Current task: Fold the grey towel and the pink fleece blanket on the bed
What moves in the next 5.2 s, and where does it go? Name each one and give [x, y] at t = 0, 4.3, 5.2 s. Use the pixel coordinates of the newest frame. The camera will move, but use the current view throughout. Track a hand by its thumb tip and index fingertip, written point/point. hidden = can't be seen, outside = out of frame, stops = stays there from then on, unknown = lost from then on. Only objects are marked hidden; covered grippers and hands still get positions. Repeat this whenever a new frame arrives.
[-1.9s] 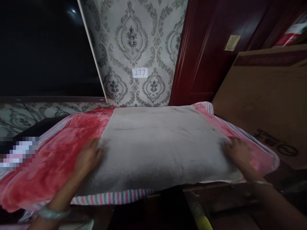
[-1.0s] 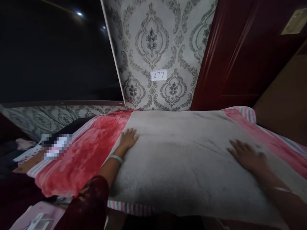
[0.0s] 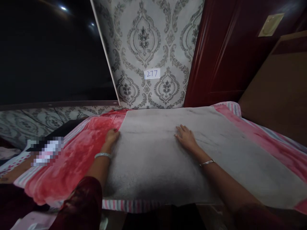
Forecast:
left hand: [119, 132]/[117, 130] [131, 129]/[127, 128] [126, 136]/[123, 133]
right hand: [176, 135]/[176, 128] [244, 142]/[244, 137] [188, 143]/[187, 135]

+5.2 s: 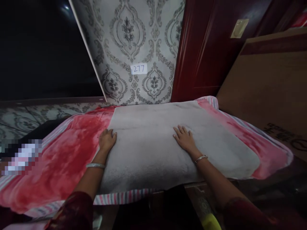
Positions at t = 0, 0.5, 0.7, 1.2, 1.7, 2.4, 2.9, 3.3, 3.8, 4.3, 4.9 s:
grey towel: [166, 144] [166, 144] [166, 144] [161, 141] [161, 138] [154, 134] [155, 135] stops
right hand: [175, 135]/[174, 128] [175, 135]/[174, 129] [170, 131]/[168, 128] [156, 129]/[154, 128] [152, 131]/[152, 126] [151, 131]/[150, 129] [154, 127]/[152, 127] [154, 128]/[152, 129] [155, 128]/[154, 126] [170, 125]/[169, 120] [172, 125]/[170, 126]

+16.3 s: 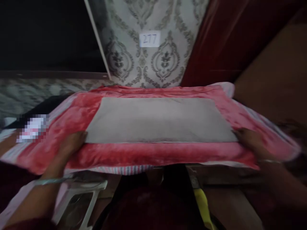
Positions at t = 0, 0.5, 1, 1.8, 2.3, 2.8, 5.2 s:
grey towel: [158, 120] [146, 117] [153, 120] [154, 122] [154, 122] [154, 122] [163, 120]

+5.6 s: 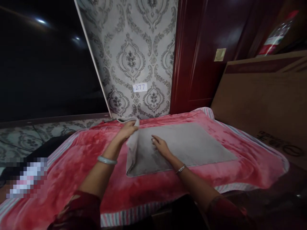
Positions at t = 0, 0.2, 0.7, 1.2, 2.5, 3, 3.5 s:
grey towel: [175, 146] [180, 143] [178, 146] [180, 146] [175, 146] [175, 146] [167, 144]
left hand: [138, 129]/[141, 126] [164, 142]/[166, 141] [133, 145]/[131, 141] [141, 151]/[136, 146] [141, 156]/[135, 146] [142, 159]/[136, 147] [136, 157]/[130, 142]
right hand: [151, 139]/[149, 136] [162, 136]/[156, 143] [162, 141]/[160, 138] [166, 143]/[164, 139] [143, 136]/[143, 131] [148, 133]/[147, 130] [145, 121]/[144, 118]

